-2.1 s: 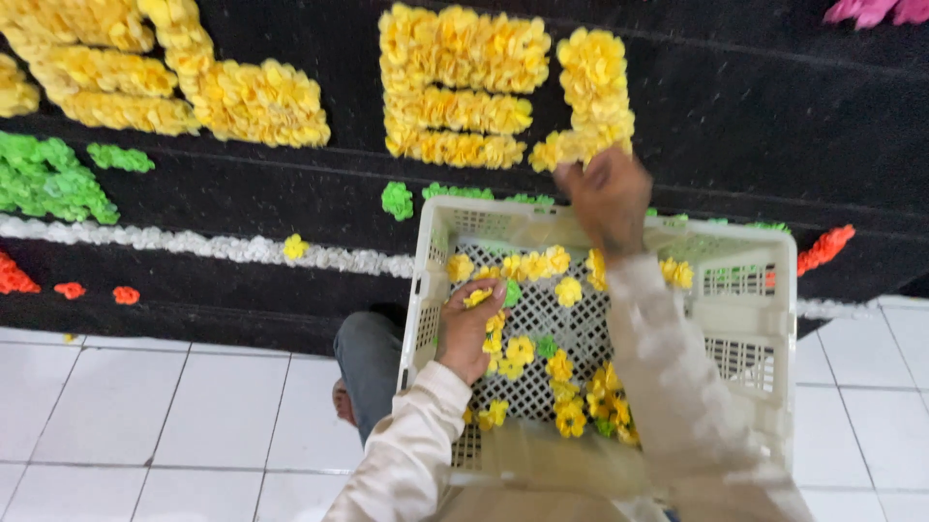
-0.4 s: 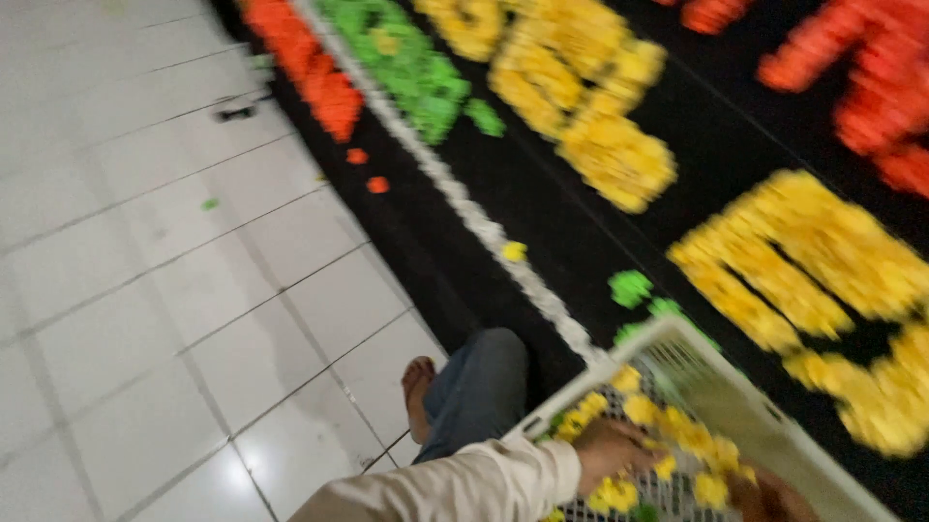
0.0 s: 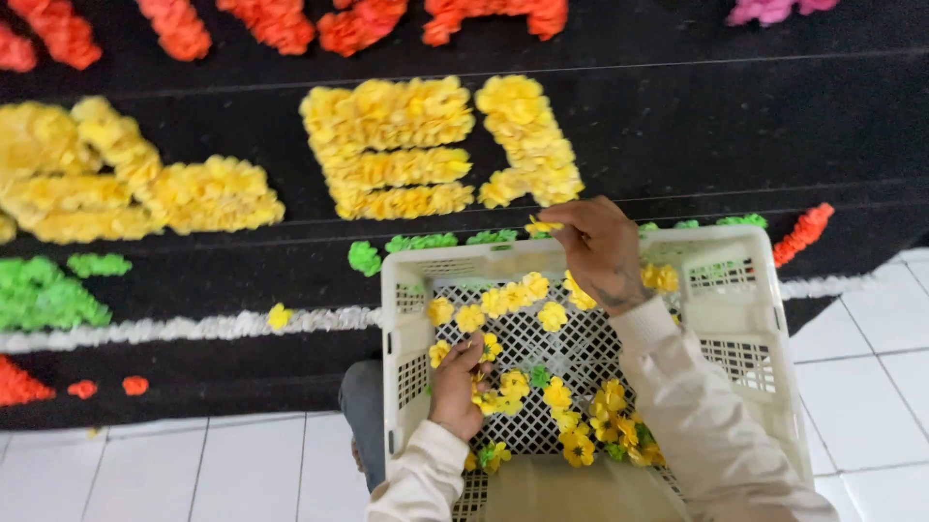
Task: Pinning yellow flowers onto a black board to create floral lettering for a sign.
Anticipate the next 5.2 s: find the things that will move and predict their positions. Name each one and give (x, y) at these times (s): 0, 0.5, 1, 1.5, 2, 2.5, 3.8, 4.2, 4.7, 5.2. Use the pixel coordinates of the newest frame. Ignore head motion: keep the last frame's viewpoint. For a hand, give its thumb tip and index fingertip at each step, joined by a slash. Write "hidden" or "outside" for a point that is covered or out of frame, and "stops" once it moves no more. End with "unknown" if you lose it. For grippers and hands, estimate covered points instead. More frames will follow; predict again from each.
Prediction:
handful of yellow flowers: (486, 352) (511, 387) (482, 376) (502, 400) (520, 395) (500, 390) (505, 378) (503, 376) (491, 382) (494, 383)
yellow flower: (541, 228) (596, 222) (584, 213) (584, 213) (584, 213) (584, 213) (584, 213) (584, 213) hidden hidden
yellow flower: hidden hidden hidden hidden hidden (570, 360) (632, 248) (640, 196) stops
yellow flower: hidden hidden hidden hidden hidden hidden hidden hidden (534, 376) (660, 207)
left hand: (482, 338)/(477, 339) (508, 373)/(511, 363) (473, 347)/(486, 347) (510, 380)/(514, 370) (528, 382)/(536, 368) (513, 362)/(518, 368) (500, 362)/(503, 367) (505, 366)/(509, 360) (504, 364)/(508, 358) (500, 359)/(513, 359)
right hand: (555, 224)/(545, 214) (597, 219)/(590, 213) (565, 370)/(593, 362) (563, 499)/(545, 467) (538, 390)/(533, 364) (556, 384)/(559, 375) (631, 250)/(629, 238) (632, 201)/(637, 191) (517, 375)/(511, 356) (645, 204)/(651, 197)

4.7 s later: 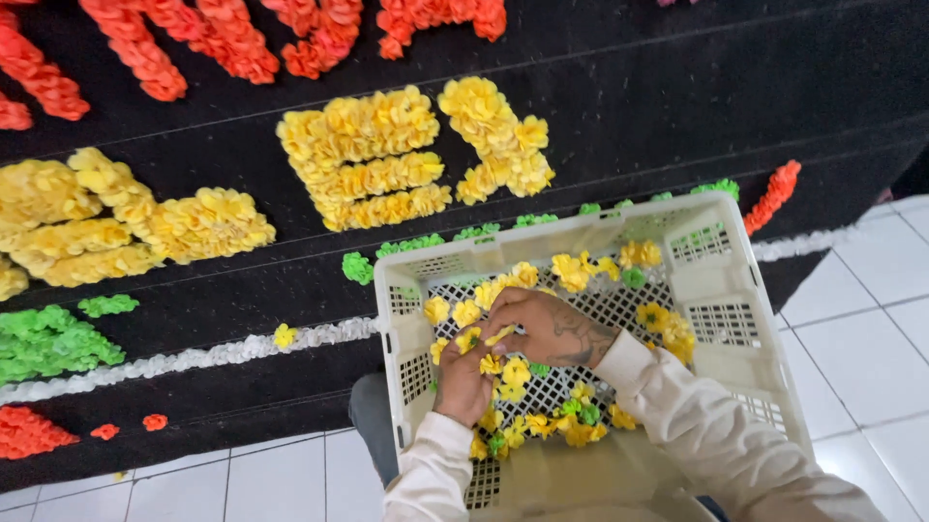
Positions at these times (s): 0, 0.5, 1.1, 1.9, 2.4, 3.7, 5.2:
yellow flower: (501, 335) (555, 138) (541, 120) stops
yellow flower: hidden hidden hidden (557, 122) (547, 106) stops
right hand: (493, 338)/(483, 323) (548, 137)/(550, 130) (528, 191)/(538, 190) (550, 125)/(555, 116) (518, 223)/(526, 217) (538, 108)/(566, 109) (531, 182)/(545, 186)

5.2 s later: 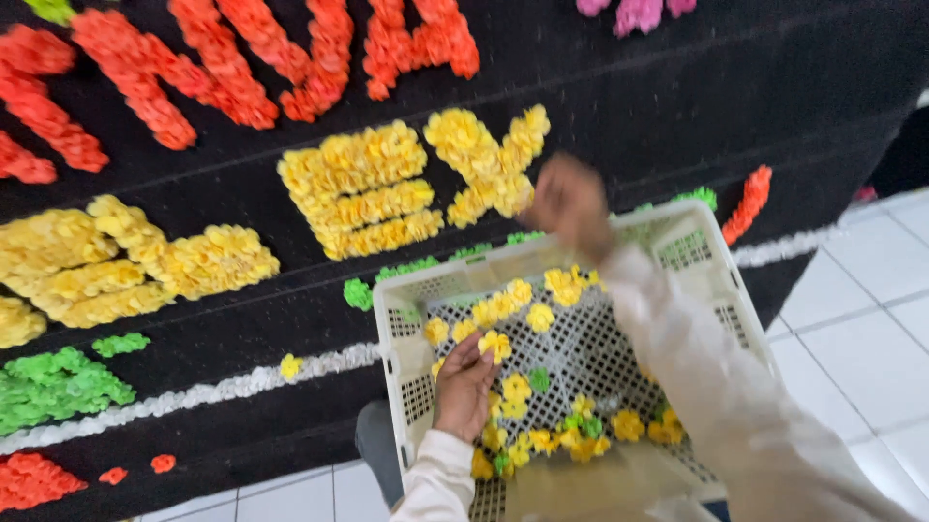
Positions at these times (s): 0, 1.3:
yellow flower: (495, 347) (540, 96)
left hand: (490, 356)/(479, 332) (522, 395)/(522, 369)
right hand: (520, 202)/(533, 205) (540, 102)/(547, 109)

